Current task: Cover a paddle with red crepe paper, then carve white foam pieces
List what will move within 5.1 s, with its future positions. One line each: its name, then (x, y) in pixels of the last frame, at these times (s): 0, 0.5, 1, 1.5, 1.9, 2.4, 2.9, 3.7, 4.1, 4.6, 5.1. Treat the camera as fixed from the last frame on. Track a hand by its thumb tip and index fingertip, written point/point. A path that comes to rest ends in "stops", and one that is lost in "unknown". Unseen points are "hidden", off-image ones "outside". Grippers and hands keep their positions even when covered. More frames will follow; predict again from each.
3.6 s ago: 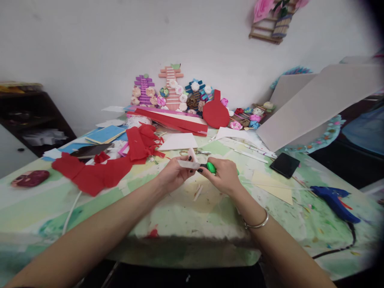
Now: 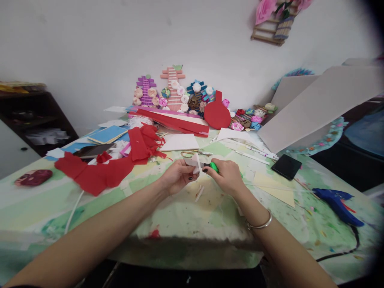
green utility knife: (211, 166) (214, 165) (211, 165) (214, 164) (213, 164) (215, 163) (221, 158) (221, 159) (222, 156) (222, 155) (220, 157)
small white foam piece: (196, 164) (196, 166) (198, 167) (197, 167) (198, 169) (199, 169) (193, 160) (190, 155) (192, 155) (192, 157) (192, 159)
left hand: (200, 170)/(201, 167) (200, 166)/(199, 168) (202, 168)/(203, 168) (202, 168)/(199, 170) (203, 169)/(201, 172) (204, 171)/(201, 173) (199, 163)/(198, 164) (194, 158)/(195, 156) (195, 159)/(196, 156) (199, 161)/(199, 161) (200, 161)/(198, 162)
right hand: (203, 167)/(214, 173) (205, 165)/(216, 172) (203, 166)/(213, 172) (206, 164)/(215, 170) (204, 165)/(214, 170) (205, 164)/(214, 170) (214, 156)/(222, 167) (219, 160)/(216, 150) (218, 159)/(219, 160) (217, 157)/(218, 159) (214, 156)/(218, 165)

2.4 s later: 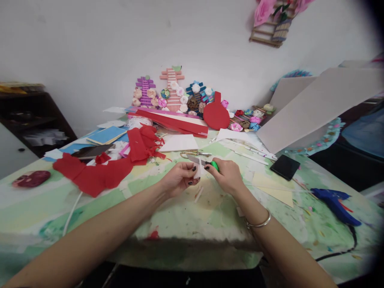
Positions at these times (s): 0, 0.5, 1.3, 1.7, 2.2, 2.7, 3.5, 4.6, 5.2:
green utility knife: (214, 164) (221, 159) (220, 160) (221, 156) (221, 155) (219, 158) (209, 169) stops
small white foam piece: (198, 170) (193, 160) (189, 156) (191, 156) stops
left hand: (203, 172)/(200, 174) (198, 163)/(197, 165) (194, 159)/(194, 157) (194, 159)/(195, 157) (198, 162)/(198, 162) (199, 162)/(198, 163) (201, 170)/(198, 166) stops
right hand: (204, 164)/(213, 171) (213, 157)/(221, 167) (218, 160)/(215, 151) (217, 159)/(218, 160) (216, 158)/(217, 160) (213, 157)/(217, 166) (200, 170)/(212, 176) stops

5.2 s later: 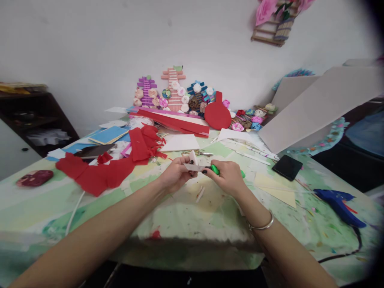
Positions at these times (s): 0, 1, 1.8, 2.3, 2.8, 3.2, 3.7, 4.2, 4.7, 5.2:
green utility knife: (212, 169) (214, 167) (216, 165) (214, 167) (215, 166) (218, 164) (216, 164) (223, 155) (221, 160) (220, 161)
small white foam piece: (193, 158) (194, 162) (197, 167) (198, 169) (198, 170) (200, 171) (200, 172) (194, 157) (198, 159) (203, 161)
left hand: (200, 171)/(199, 167) (198, 171)/(201, 167) (201, 167)/(199, 171) (202, 171)/(203, 170) (202, 174)/(201, 175) (202, 174)/(200, 177) (203, 176)/(201, 178) (197, 161)/(197, 161) (197, 162)/(200, 162) (200, 162)/(205, 167)
right hand: (202, 169)/(215, 175) (204, 167)/(216, 174) (206, 165)/(217, 172) (204, 165)/(215, 173) (206, 165)/(216, 172) (208, 163)/(217, 171) (207, 163)/(217, 171) (220, 152)/(226, 166) (212, 160)/(217, 166) (209, 165)/(208, 164)

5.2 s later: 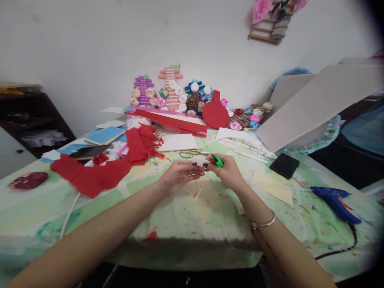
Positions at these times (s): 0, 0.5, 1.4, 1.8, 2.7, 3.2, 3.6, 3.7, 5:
green utility knife: (217, 160) (212, 164) (207, 169) (219, 155) (221, 157) (207, 170) (210, 168) stops
small white foam piece: (200, 161) (200, 168) (192, 157) (193, 162) (195, 164) (198, 172) (198, 170) (200, 171) (198, 163)
left hand: (196, 162)/(202, 166) (200, 172)/(203, 169) (196, 166)/(196, 160) (197, 164)/(195, 161) (199, 165)/(193, 165) (203, 179)/(195, 175) (204, 180)/(200, 174) (203, 182)/(197, 176) (200, 167)/(197, 167)
right hand: (206, 164)/(205, 163) (204, 166)/(200, 160) (196, 171)/(210, 175) (216, 150)/(219, 165) (212, 155)/(217, 164) (198, 173)/(199, 168) (201, 172)/(202, 171) (204, 169)/(204, 169) (201, 169)/(213, 174)

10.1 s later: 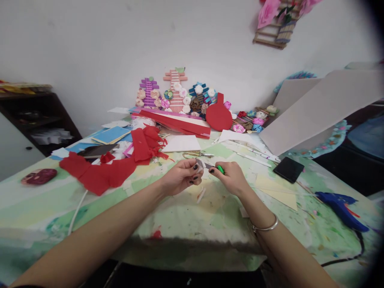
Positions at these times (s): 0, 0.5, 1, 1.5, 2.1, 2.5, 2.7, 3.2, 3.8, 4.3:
green utility knife: (218, 168) (219, 168) (224, 163) (222, 165) (226, 159) (221, 163) (221, 163) (215, 169) stops
small white foam piece: (199, 165) (199, 164) (196, 160) (205, 170) (201, 163) stops
left hand: (202, 168)/(201, 171) (201, 168)/(198, 172) (201, 160)/(200, 167) (208, 170)/(203, 178) (204, 162)/(206, 164) (202, 165)/(206, 161) (202, 165)/(203, 164) (205, 169)/(202, 168) (204, 170)/(200, 170) (203, 171)/(200, 170)
right hand: (208, 167)/(220, 176) (208, 167)/(221, 176) (213, 163)/(224, 173) (211, 169)/(210, 172) (220, 162)/(218, 159) (217, 167)/(210, 159) (212, 165)/(213, 166) (205, 169)/(215, 177) (204, 170)/(216, 177) (204, 169)/(218, 178)

